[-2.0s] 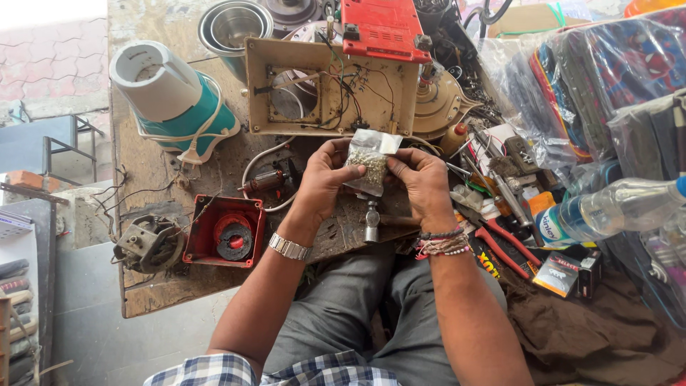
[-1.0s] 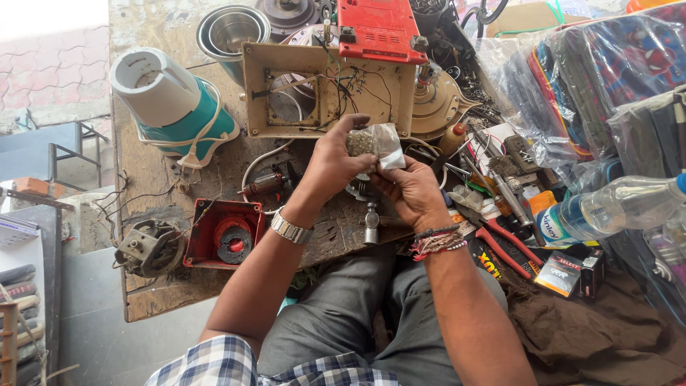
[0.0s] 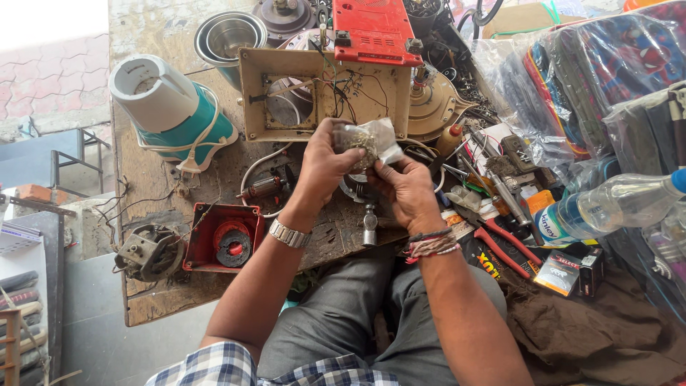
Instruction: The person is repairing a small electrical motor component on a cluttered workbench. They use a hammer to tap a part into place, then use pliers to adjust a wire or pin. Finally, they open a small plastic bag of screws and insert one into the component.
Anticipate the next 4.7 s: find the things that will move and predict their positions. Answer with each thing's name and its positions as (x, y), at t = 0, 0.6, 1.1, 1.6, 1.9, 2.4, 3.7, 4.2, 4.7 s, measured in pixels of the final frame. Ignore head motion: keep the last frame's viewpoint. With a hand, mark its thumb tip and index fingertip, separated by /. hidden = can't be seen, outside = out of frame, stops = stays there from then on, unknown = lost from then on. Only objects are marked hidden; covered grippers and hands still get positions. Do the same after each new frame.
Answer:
small clear plastic bag of screws: (368, 144) (361, 153) (368, 154) (370, 143) (365, 155) (368, 148) (395, 159) (479, 174) (469, 174)
left hand: (364, 148)/(355, 125) (353, 162)/(349, 144) (367, 163)/(353, 140) (368, 157)/(360, 125) (347, 154)/(347, 142) (367, 157)/(356, 131) (377, 161)/(381, 147) (415, 236)/(417, 230) (387, 239)/(390, 232)
right hand: (380, 162)/(377, 157) (387, 159)/(384, 156) (399, 150)/(388, 152) (386, 166)/(380, 160) (385, 159)/(384, 152) (393, 160)/(383, 155) (407, 147)/(408, 151) (485, 167)/(490, 173) (423, 201)/(419, 197)

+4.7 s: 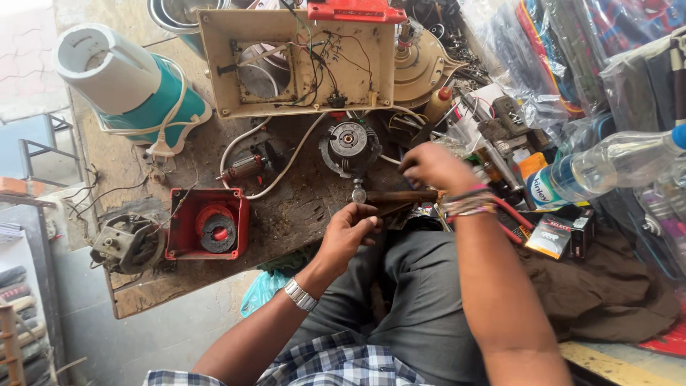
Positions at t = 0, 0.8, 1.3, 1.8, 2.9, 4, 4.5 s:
tiny metal screw: hidden hidden hidden (360, 152) (355, 144) (355, 142) (349, 143)
left hand: (373, 219)/(376, 211) (379, 218)/(373, 192) (371, 204)/(373, 189) (356, 154)/(360, 147) (350, 144)/(348, 138) (349, 144)/(347, 138) (343, 138)/(345, 154)
right hand: (410, 176)/(406, 172) (407, 178)/(408, 169) (395, 169)/(401, 163) (364, 152)/(361, 145) (364, 143)/(362, 137) (365, 140)/(361, 139) (353, 147)/(351, 139)

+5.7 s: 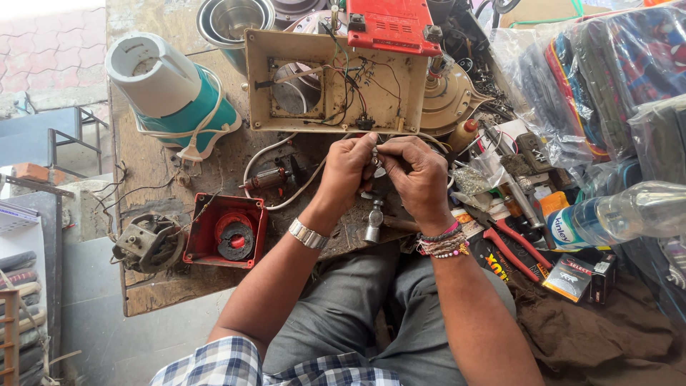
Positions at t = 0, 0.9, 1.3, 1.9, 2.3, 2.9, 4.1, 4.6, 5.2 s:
left hand: (372, 133)/(376, 158) (365, 168)/(359, 166) (363, 168)/(361, 156) (362, 170)/(360, 156) (363, 172)/(360, 156) (363, 172)/(361, 156) (349, 164)/(343, 167) (372, 167)/(373, 169) (379, 179)/(376, 171)
right hand: (380, 154)/(381, 147) (373, 151)/(383, 149) (371, 152)/(381, 150) (374, 155)/(384, 151) (370, 154)/(381, 152) (371, 155)/(383, 153) (415, 131)/(412, 130) (381, 160)/(386, 157) (384, 165)/(391, 163)

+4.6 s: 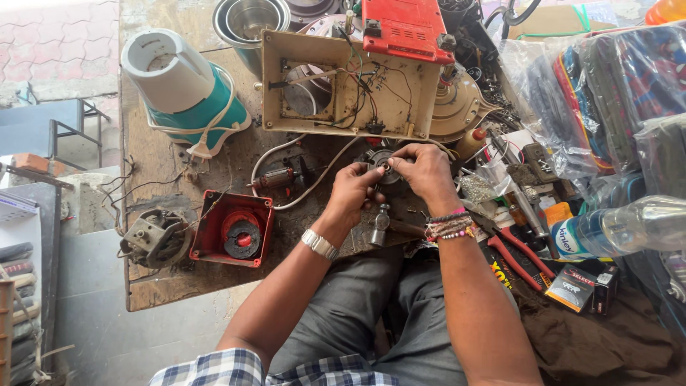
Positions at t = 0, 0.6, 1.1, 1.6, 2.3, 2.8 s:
left hand: (382, 167)/(382, 169) (388, 179)/(385, 171) stops

